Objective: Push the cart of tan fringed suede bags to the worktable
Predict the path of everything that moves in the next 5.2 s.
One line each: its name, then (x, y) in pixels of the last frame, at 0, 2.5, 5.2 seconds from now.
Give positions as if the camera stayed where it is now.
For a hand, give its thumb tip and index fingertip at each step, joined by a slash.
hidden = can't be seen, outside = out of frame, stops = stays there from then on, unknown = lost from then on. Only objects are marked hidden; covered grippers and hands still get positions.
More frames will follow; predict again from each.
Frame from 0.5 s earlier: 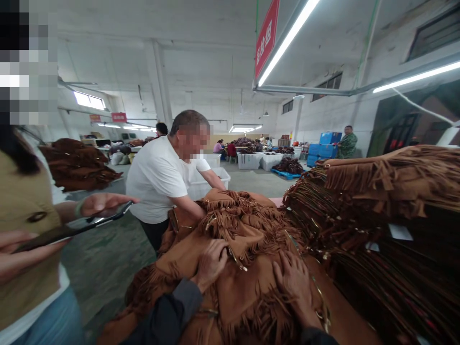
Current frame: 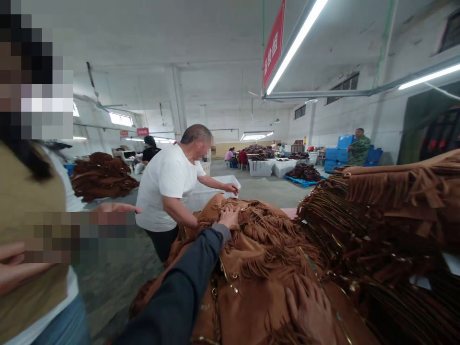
pile of tan fringed suede bags: (252, 268) (235, 260) (238, 273)
right hand: (292, 293)/(295, 278) (301, 235)/(298, 226) unknown

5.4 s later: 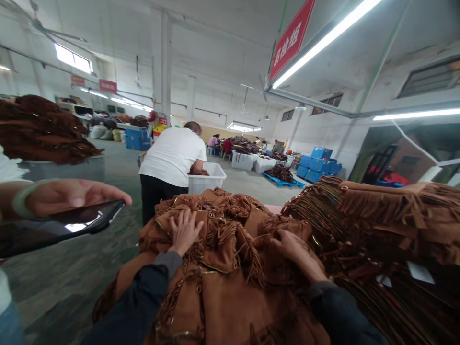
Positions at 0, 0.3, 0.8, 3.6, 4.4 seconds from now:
pile of tan fringed suede bags: (226, 264) (227, 254) (231, 248) (232, 280) (214, 312)
left hand: (202, 223)/(198, 213) (211, 243)/(216, 228) (209, 245)/(215, 231) (209, 268)/(210, 262) (155, 307)/(147, 301)
right hand: (272, 233)/(275, 232) (249, 214)/(255, 201) (247, 227)/(249, 216) (311, 288)/(301, 266) (275, 289)/(277, 254)

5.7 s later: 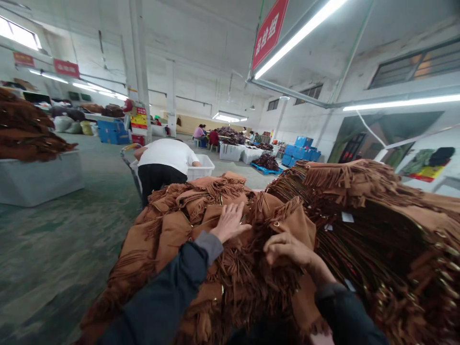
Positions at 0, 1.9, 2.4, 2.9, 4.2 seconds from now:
pile of tan fringed suede bags: (219, 249) (215, 218) (211, 219) (215, 220) (211, 216)
right hand: (273, 253)/(268, 257) (175, 204)/(179, 196) (210, 189)/(212, 182) (221, 191)/(220, 191) (244, 183)/(247, 178)

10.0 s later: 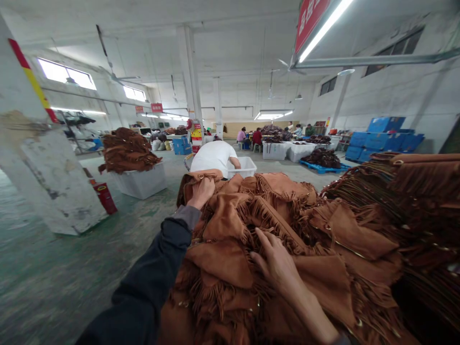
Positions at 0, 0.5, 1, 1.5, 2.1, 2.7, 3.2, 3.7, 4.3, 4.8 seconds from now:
pile of tan fringed suede bags: (270, 249) (275, 254) (273, 251) (271, 255) (273, 252) (279, 235) (270, 224) (255, 219) (255, 218) (265, 222)
left hand: (217, 178)/(218, 182) (247, 235)/(251, 238) (197, 344)/outside (248, 250)/(247, 252) (247, 212)/(251, 206) (255, 187)/(261, 180) (284, 226)/(286, 218) (282, 242)/(281, 238) (269, 206)/(269, 203) (264, 196)/(260, 185)
right hand: (255, 252)/(256, 229) (237, 267)/(234, 258) (290, 258)/(286, 244) (312, 248)/(304, 234) (302, 236)/(292, 229) (281, 244)/(273, 231) (281, 254)/(272, 241) (282, 185)/(282, 166) (289, 176)/(293, 175) (322, 194)/(319, 194)

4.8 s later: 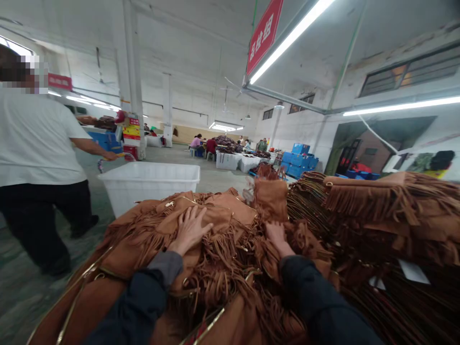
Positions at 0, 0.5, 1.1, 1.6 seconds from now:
pile of tan fringed suede bags: (212, 264) (217, 277) (228, 281) (228, 281)
left hand: (211, 227)/(207, 211) (210, 229)/(208, 213) (227, 224)/(219, 219) unknown
right hand: (274, 219)/(271, 219) (286, 231)/(285, 230) outside unknown

